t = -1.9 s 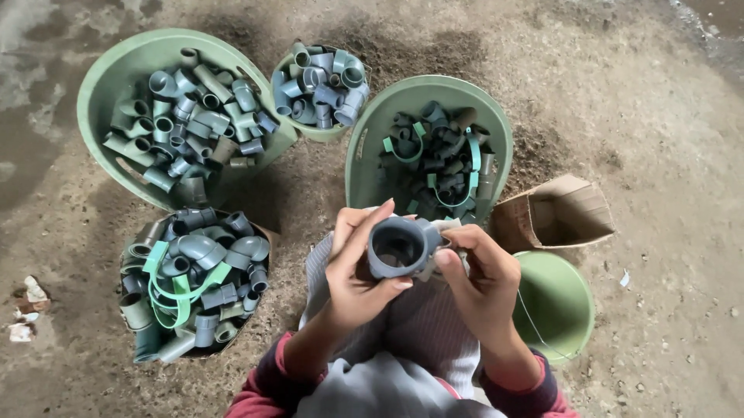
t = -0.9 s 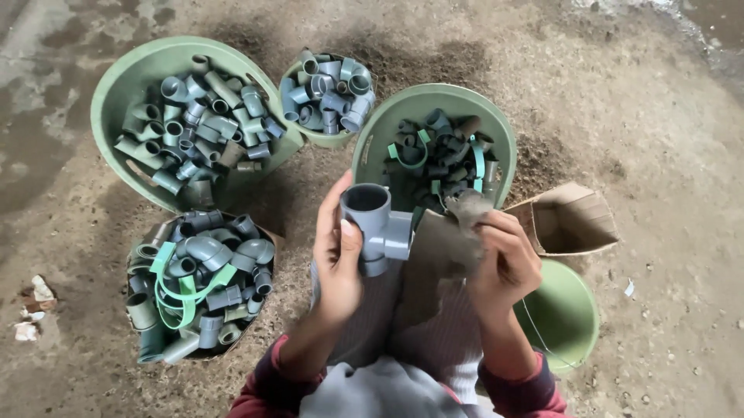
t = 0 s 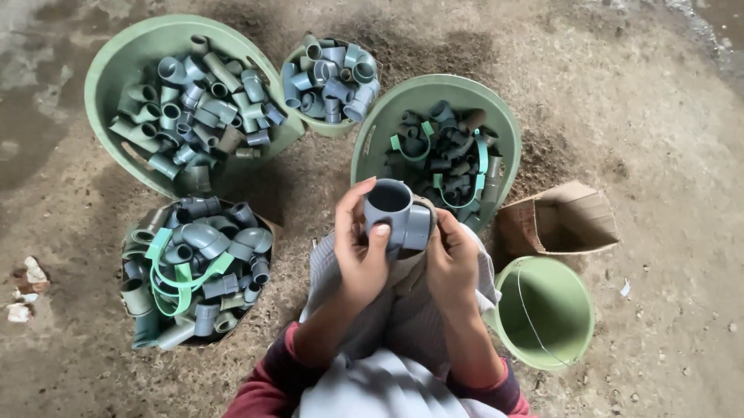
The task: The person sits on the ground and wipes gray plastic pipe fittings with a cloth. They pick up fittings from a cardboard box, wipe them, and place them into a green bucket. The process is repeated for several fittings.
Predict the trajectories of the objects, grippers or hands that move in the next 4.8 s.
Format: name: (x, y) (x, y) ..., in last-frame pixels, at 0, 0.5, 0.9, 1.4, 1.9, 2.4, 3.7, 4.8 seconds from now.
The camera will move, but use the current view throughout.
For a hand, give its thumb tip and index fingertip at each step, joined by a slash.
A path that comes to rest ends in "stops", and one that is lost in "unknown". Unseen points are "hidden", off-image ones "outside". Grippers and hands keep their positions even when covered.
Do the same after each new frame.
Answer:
gray-brown wiping cloth: (416, 253) (346, 250) (246, 275) (250, 294) (234, 273) (399, 171) (443, 179) (435, 220)
blue-gray tee pipe fitting: (395, 218) (303, 199) (170, 267) (147, 322) stops
small gray threaded pipe adapter: hidden hidden hidden hidden hidden hidden (440, 186) (369, 208)
left hand: (382, 222)/(366, 185) (274, 216)/(259, 218) (150, 292)/(127, 279) (144, 338)/(108, 341) (252, 306)/(227, 284) (363, 170)/(372, 154) (441, 199)/(441, 152) (346, 193)/(368, 183)
right hand: (434, 219)/(417, 206) (352, 213)/(343, 209) (196, 258)/(225, 261) (193, 334)/(206, 333) (229, 243)/(239, 227) (412, 157)/(412, 129) (460, 177)/(443, 156) (428, 237)/(459, 227)

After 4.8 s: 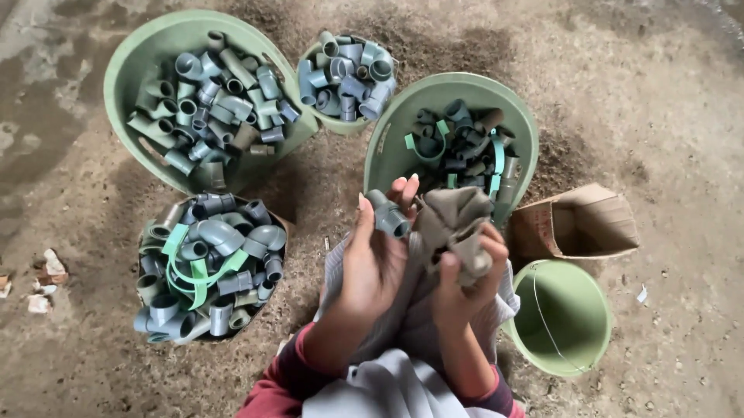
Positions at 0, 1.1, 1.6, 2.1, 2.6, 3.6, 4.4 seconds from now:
gray-brown wiping cloth: (453, 230) (433, 263) (434, 252) (440, 249) (504, 220) (425, 264) (438, 254)
small gray threaded pipe adapter: (387, 216) (405, 243) (406, 238) (419, 242) (404, 227) (413, 240) (410, 255)
left hand: (365, 201)/(388, 191) (405, 264)/(410, 220) (392, 216)/(403, 201) (409, 224)/(415, 180) (404, 214)/(426, 211) (385, 212)/(411, 236) (395, 223)/(409, 234)
right hand: (446, 248)/(477, 237) (414, 269)/(434, 235) (413, 249)/(439, 206) (439, 236)/(457, 194) (510, 242)/(529, 234) (420, 263)/(420, 251) (441, 240)/(430, 239)

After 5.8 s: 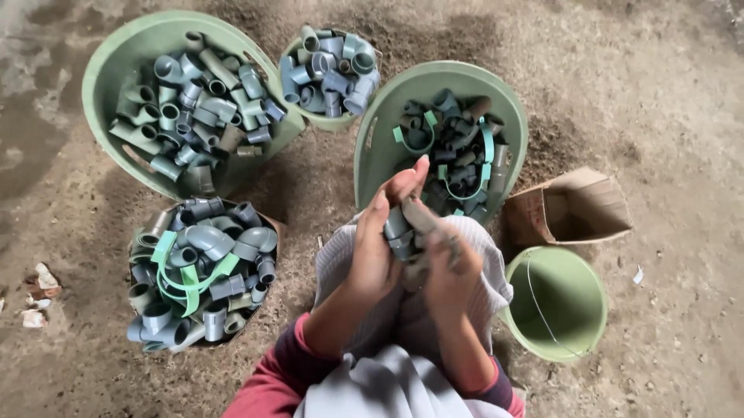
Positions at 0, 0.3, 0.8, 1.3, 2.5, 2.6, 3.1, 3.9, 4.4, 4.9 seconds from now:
gray-brown wiping cloth: (428, 242) (404, 245) (424, 253) (398, 254) (236, 209) (232, 204) (439, 142) (439, 166) (403, 160) (344, 238)
small gray threaded pipe adapter: (400, 235) (389, 229) (387, 230) (355, 240) (161, 224) (158, 221) hidden hidden hidden (170, 221)
greenish-gray straight pipe coupling: hidden hidden hidden hidden hidden hidden hidden (420, 160) (391, 160) (330, 223)
left hand: (384, 194)/(412, 172) (363, 192)/(389, 178) (388, 239)/(428, 221) (391, 244)/(388, 211) (179, 222)/(181, 214) (171, 226)/(175, 204) (290, 141)/(304, 134) (415, 159)/(417, 146) (376, 160)/(391, 138) (310, 230)/(327, 211)
right hand: (436, 247)/(432, 232) (402, 255)/(403, 224) (415, 245)/(419, 226) (399, 215)/(390, 202) (237, 212)/(227, 203) (233, 210)/(222, 201) (434, 129)/(428, 114) (443, 169)/(447, 151) (401, 205)/(389, 181) (357, 263)/(335, 254)

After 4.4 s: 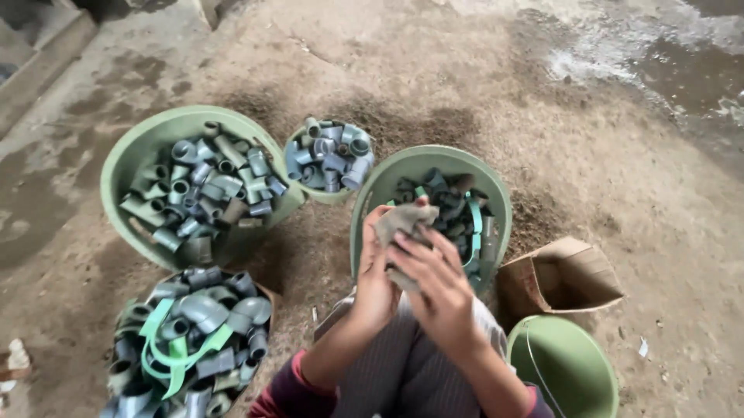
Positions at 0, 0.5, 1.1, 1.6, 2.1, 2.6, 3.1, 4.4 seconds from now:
gray-brown wiping cloth: (405, 232) (349, 309) (359, 314) (358, 314) (375, 348) (363, 347) (371, 347) (368, 355)
greenish-gray straight pipe coupling: (393, 232) (335, 294) (339, 303) (344, 300) (353, 325) (340, 322) (350, 328) (342, 333)
left hand: (378, 233)/(391, 213) (316, 301)/(333, 282) (314, 305)/(339, 289) (323, 298)/(356, 281) (326, 318)/(374, 277) (322, 319)/(354, 281) (357, 325)/(360, 290) (322, 331)/(356, 296)
right hand: (404, 275)/(392, 252) (361, 335)/(340, 326) (349, 354)/(342, 343) (355, 347)/(349, 334) (381, 339)/(378, 316) (374, 366)/(368, 347) (378, 368)/(371, 350) (361, 345)/(359, 336)

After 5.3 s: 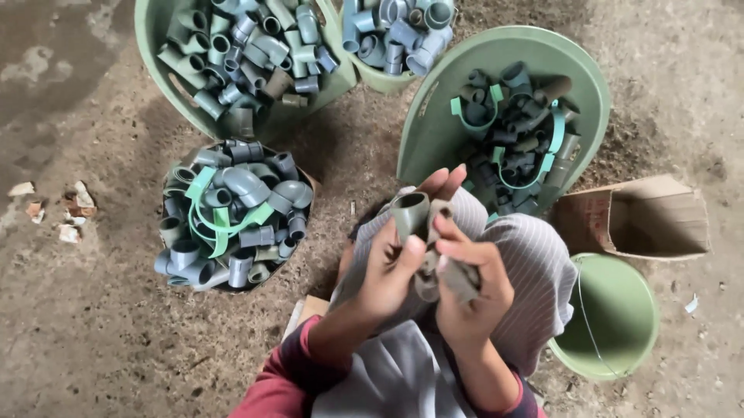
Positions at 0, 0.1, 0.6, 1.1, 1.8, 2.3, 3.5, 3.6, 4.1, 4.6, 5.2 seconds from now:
gray-brown wiping cloth: (446, 262) (446, 268) (487, 260) (539, 273) (567, 307) (528, 285) (544, 293) (548, 292) (584, 301) (519, 289) (531, 287)
greenish-gray straight pipe coupling: (412, 218) (421, 214) (479, 224) (543, 225) (531, 234) (505, 257) (536, 244) (528, 247) (526, 270) (514, 249) (517, 263)
left hand: (417, 240)/(442, 175) (425, 225)/(448, 168) (473, 238)/(477, 206) (548, 240)/(568, 206) (515, 229)/(549, 202) (479, 229)/(502, 223) (541, 260)/(547, 224) (541, 271)/(540, 223) (531, 299)/(552, 249) (520, 263)/(530, 233) (524, 255)/(536, 237)
right hand: (442, 256)/(442, 246) (448, 249)/(449, 241) (488, 271)/(490, 259) (524, 291)/(520, 279) (617, 308)/(634, 302) (502, 283)/(558, 249) (551, 296)/(580, 259) (561, 281)/(568, 234) (565, 323)/(546, 305) (516, 283)/(559, 260) (540, 291)/(532, 259)

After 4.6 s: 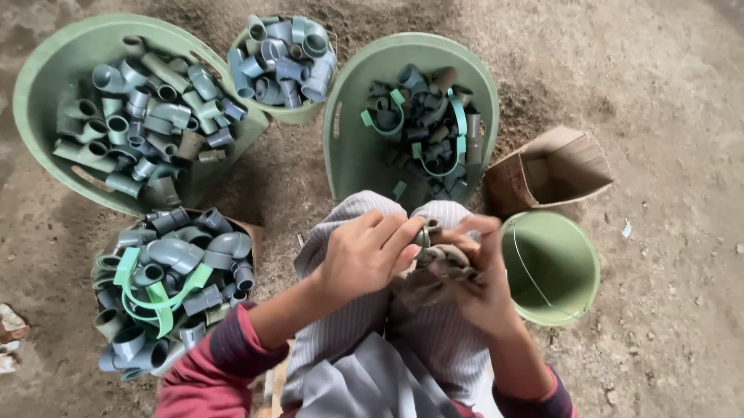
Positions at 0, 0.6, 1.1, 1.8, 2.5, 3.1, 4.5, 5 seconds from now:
gray-brown wiping cloth: (435, 272) (437, 268) (470, 270) (450, 281) (419, 268) (388, 294) (192, 260) (460, 152)
greenish-gray straight pipe coupling: (416, 238) (417, 251) (436, 257) (434, 258) (376, 258) (352, 241) hidden hidden
left hand: (418, 250)/(423, 220) (412, 243)/(425, 222) (454, 297)/(458, 253) (430, 278)/(443, 275) (381, 273)/(370, 237) (276, 290)/(317, 271) (117, 292)/(111, 281) (365, 178)/(370, 174)
right hand: (432, 268)/(458, 235) (448, 268)/(429, 242) (456, 271)/(473, 227) (451, 267)/(441, 256) (417, 238)/(402, 229) (401, 224)/(373, 234) (151, 254)/(159, 243) (446, 111)/(451, 126)

